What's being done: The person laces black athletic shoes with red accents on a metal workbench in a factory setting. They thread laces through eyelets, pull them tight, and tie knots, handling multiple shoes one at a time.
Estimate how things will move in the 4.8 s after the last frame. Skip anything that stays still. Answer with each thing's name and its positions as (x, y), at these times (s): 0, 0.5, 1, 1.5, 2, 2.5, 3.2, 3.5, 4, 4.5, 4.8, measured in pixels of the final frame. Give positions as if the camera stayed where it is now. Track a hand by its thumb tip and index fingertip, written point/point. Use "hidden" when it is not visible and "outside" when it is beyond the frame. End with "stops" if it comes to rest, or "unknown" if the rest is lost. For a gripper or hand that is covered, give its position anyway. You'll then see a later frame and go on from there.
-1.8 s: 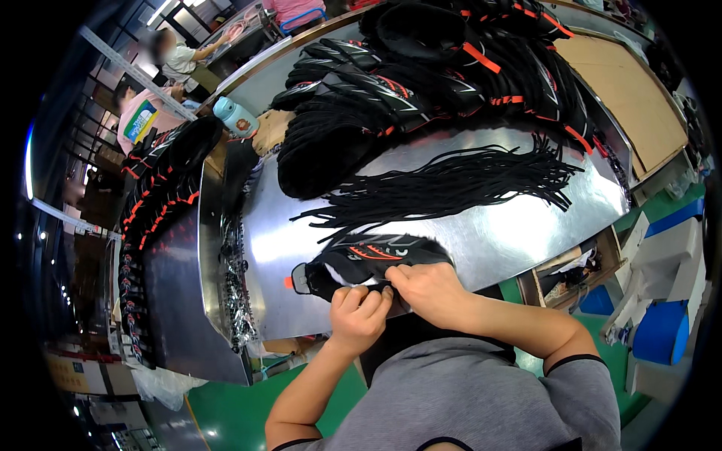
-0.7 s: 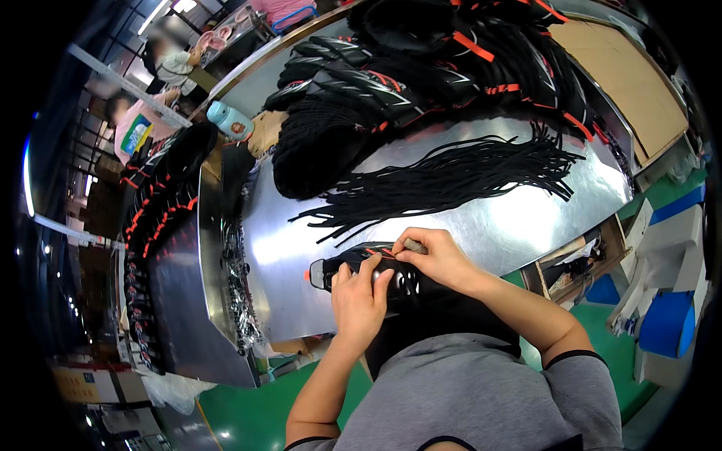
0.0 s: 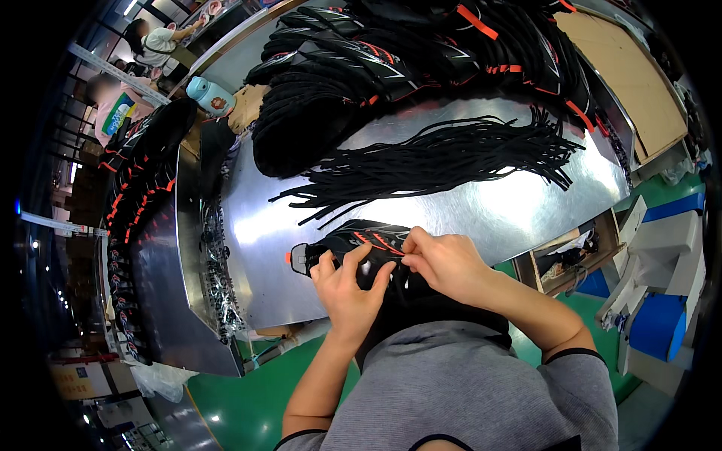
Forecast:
black shoe upper with red accents: (370, 253) (370, 247) (362, 252) (369, 251) (372, 252) (372, 246) (381, 231) stops
black shoelace: (402, 276) (396, 274) (376, 259) (388, 255) (387, 252) (390, 244) (394, 233) (388, 234) (389, 233) (386, 235) (392, 237)
small lacing hook tool: hidden hidden hidden hidden (440, 222) (426, 240) (410, 261) (412, 238) (416, 236) (409, 233) (412, 260)
left hand: (387, 267)/(366, 250) (377, 262)/(364, 247) (345, 243)/(339, 231) (372, 244)/(346, 216) (365, 259)/(357, 224) (355, 227)/(360, 219) (369, 264)/(364, 250) (375, 263)/(367, 247) (380, 264)/(371, 247) (385, 259)/(371, 250) (388, 258)/(370, 248)
right hand: (407, 258)/(413, 249) (397, 256)/(399, 234) (399, 235)/(394, 213) (400, 230)/(398, 223) (407, 230)/(408, 219) (389, 264)/(385, 260) (397, 268)/(402, 264) (393, 245)/(402, 242) (395, 238)/(399, 235) (392, 236)/(396, 230) (408, 262)/(415, 253)

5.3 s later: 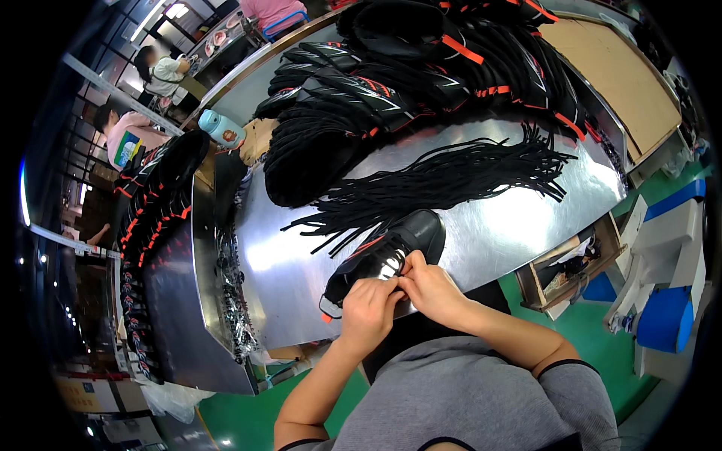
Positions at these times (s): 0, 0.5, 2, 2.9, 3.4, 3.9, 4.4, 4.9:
black shoe upper with red accents: (384, 259) (394, 275) (310, 279) (251, 197) (243, 178) (239, 172) stops
black shoelace: (393, 264) (407, 271) hidden hidden hidden hidden hidden hidden
small lacing hook tool: hidden hidden (382, 256) (410, 259) (413, 260) hidden hidden hidden
light blue water bottle: (222, 130) (222, 130) (222, 130) (222, 130) (222, 130) (221, 130) (234, 122) (252, 154)
left hand: (397, 291)/(394, 281) (382, 286)/(393, 288) (295, 298)/(297, 278) (280, 188)/(267, 175) (274, 179)/(271, 172) (207, 124)/(199, 116) (235, 124)/(220, 107) (196, 166)/(164, 117)
right hand: (399, 278)/(408, 269) (406, 229)/(404, 223) (370, 260)/(375, 255) (396, 266)/(401, 257) (396, 262)/(400, 253) (389, 244)/(393, 236) (402, 225)/(405, 218) (396, 238)/(390, 228)

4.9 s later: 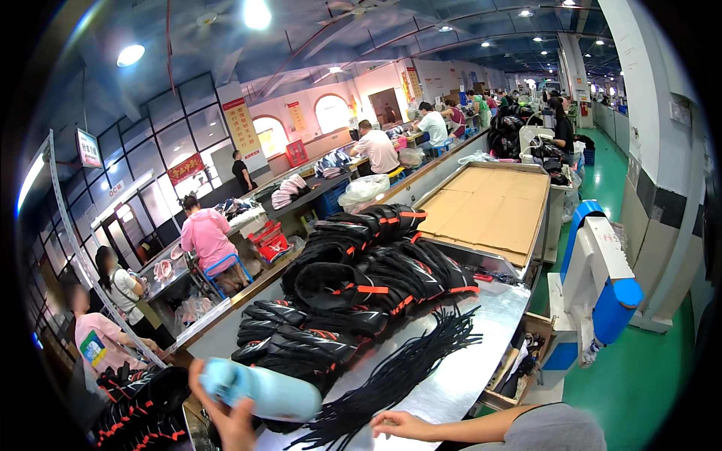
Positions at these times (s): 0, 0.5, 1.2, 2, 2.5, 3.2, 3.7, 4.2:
light blue water bottle: (262, 392) (457, 414) (526, 435) (512, 439) (512, 436) (509, 438) (456, 412) (371, 402)
left hand: (244, 397)/(200, 361) (432, 376)/(441, 355) (527, 411)/(530, 369) (538, 409)/(529, 358) (511, 445)/(505, 358) outside/(505, 352) (462, 378)/(459, 356) (356, 410)/(313, 370)
right hand: (379, 425)/(371, 422) (500, 401)/(448, 395) (508, 416)/(454, 403) (446, 415)/(420, 390) (469, 410)/(434, 392) (451, 407)/(417, 395) (482, 393)/(439, 406) (412, 402)/(387, 408)

